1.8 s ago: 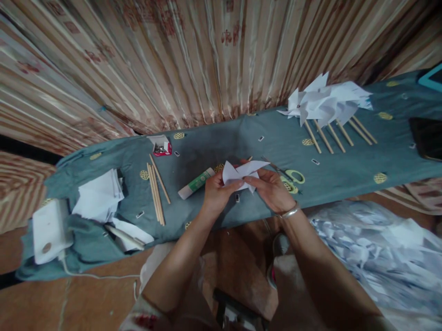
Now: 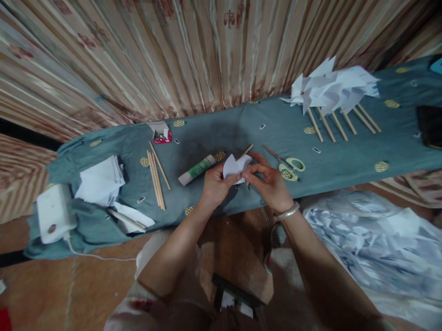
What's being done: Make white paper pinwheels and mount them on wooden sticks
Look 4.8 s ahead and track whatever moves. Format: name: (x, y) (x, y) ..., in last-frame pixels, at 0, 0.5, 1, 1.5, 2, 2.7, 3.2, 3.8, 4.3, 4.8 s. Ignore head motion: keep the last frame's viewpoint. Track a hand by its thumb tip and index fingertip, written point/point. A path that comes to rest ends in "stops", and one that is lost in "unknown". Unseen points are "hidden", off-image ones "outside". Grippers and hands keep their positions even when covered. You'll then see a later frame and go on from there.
white paper pinwheel: (236, 168) (236, 169) (236, 169) (236, 169) (236, 169) (237, 164) (241, 167) (245, 169) (251, 168) (249, 173)
left hand: (244, 175)/(241, 168) (243, 176)/(240, 166) (242, 176)/(240, 166) (242, 175)/(242, 166) (241, 174)/(241, 165) (240, 169)/(235, 165) (245, 170)/(238, 167) (247, 172)/(243, 167) (233, 174)/(241, 170) (243, 176)/(245, 176)
right hand: (242, 174)/(244, 175) (241, 174)/(243, 177) (241, 175)/(243, 177) (242, 176)/(243, 178) (241, 177)/(243, 177) (264, 159)/(262, 153) (247, 169)/(246, 170) (243, 170)/(243, 171) (251, 169)/(252, 172) (248, 175)/(244, 172)

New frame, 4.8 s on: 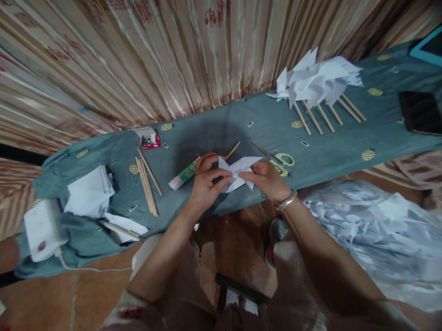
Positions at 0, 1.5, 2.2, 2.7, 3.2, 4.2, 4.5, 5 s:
white paper pinwheel: (238, 173) (239, 174) (237, 171) (235, 174) (222, 164) (211, 154) (217, 158) (233, 168)
left hand: (232, 177)/(234, 177) (234, 178)/(232, 179) (237, 176)/(233, 171) (236, 177)/(233, 178) (223, 168)/(220, 168) (215, 157)/(209, 164) (218, 162)/(216, 163) (237, 172)/(238, 170)
right hand: (236, 175)/(233, 172) (232, 186)/(233, 178) (233, 176)/(240, 176) (232, 178)/(234, 175) (272, 152)/(272, 155) (236, 170)/(234, 172) (247, 170)/(243, 172) (242, 175)/(241, 176)

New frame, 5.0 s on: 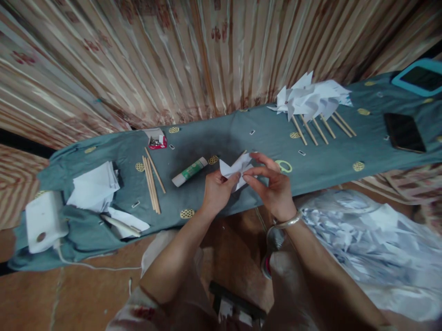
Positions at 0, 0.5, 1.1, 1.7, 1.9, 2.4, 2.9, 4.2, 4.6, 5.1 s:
white paper pinwheel: (237, 169) (233, 176) (229, 179) (230, 179) (231, 179) (231, 181) (233, 184) (237, 183) stops
left hand: (240, 173)/(241, 172) (238, 180)/(238, 176) (238, 182)/(235, 179) (237, 182)/(236, 179) (236, 182)/(236, 178) (241, 187)/(237, 181) (240, 190)/(234, 185) (233, 185)/(234, 183) stops
right hand: (245, 176)/(244, 177) (239, 183)/(239, 182) (237, 186)/(238, 185) (238, 186)/(239, 186) (237, 186)/(239, 186) (238, 186)/(240, 186) (237, 189)/(241, 171) (236, 185)/(235, 182) stops

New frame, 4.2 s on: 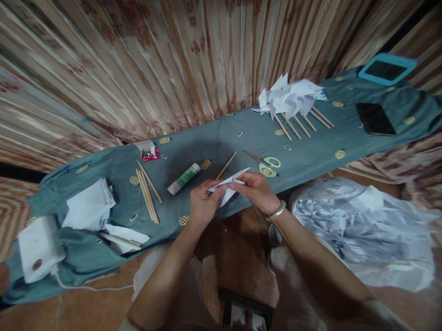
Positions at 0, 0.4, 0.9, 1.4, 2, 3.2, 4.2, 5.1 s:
white paper pinwheel: (229, 184) (230, 185) (230, 184) (228, 183) (226, 182) (228, 183) (243, 180) (246, 188)
wooden stick: (224, 168) (224, 168) (224, 168) (224, 168) (224, 168) (224, 168) (242, 176) (240, 195)
left hand: (226, 186)/(227, 184) (225, 186)/(227, 185) (224, 186)/(226, 185) (225, 184)/(224, 184) (227, 185)/(223, 183) (233, 185)/(226, 182) (243, 181)/(242, 176) (246, 191)/(242, 191)
right hand: (229, 186)/(228, 183) (227, 187)/(228, 183) (227, 187)/(227, 183) (227, 184)/(228, 182) (227, 183)/(227, 184) (228, 184)/(226, 182) (250, 181)/(248, 180) (257, 188)/(254, 183)

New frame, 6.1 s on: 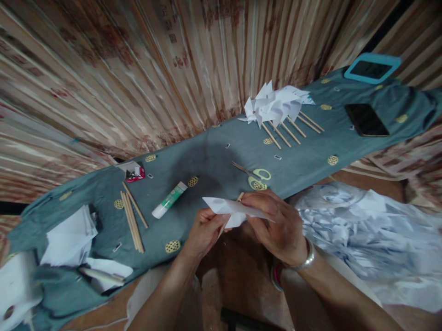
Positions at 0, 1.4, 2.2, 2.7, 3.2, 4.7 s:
white paper pinwheel: (235, 210) (232, 204) (200, 224) (199, 226) (198, 226) (200, 221)
wooden stick: (224, 225) (221, 252) (205, 273) (209, 271) (211, 269) (215, 266)
left hand: (233, 216)/(233, 214) (231, 226)/(233, 225) (209, 248)/(207, 241) (209, 246)/(209, 248) (211, 245)/(211, 248) (214, 245)/(213, 246)
right hand: (248, 210)/(240, 203) (232, 206)/(233, 205) (200, 229)/(208, 225) (203, 228)/(204, 226) (201, 227)/(205, 226) (200, 231)/(207, 222)

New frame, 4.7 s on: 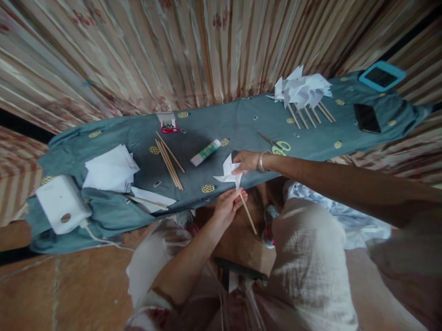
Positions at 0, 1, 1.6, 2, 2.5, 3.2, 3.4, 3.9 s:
white paper pinwheel: (231, 171) (233, 137) (247, 125) (263, 135) stops
wooden stick: (244, 202) (240, 171) (247, 159) (255, 167) (254, 162) stops
small metal thumbtack: hidden (233, 137) (247, 125) (262, 136) stops
left hand: (243, 189)/(242, 190) (244, 155)/(240, 157) (253, 157)/(246, 159) (260, 166)/(254, 166) stops
right hand: (229, 180)/(235, 174) (242, 184)/(240, 185) (251, 171)/(249, 174) (281, 137)/(279, 139) (268, 147)/(270, 149) (291, 135)/(287, 143) (282, 138)/(279, 141) (275, 145)/(274, 149)

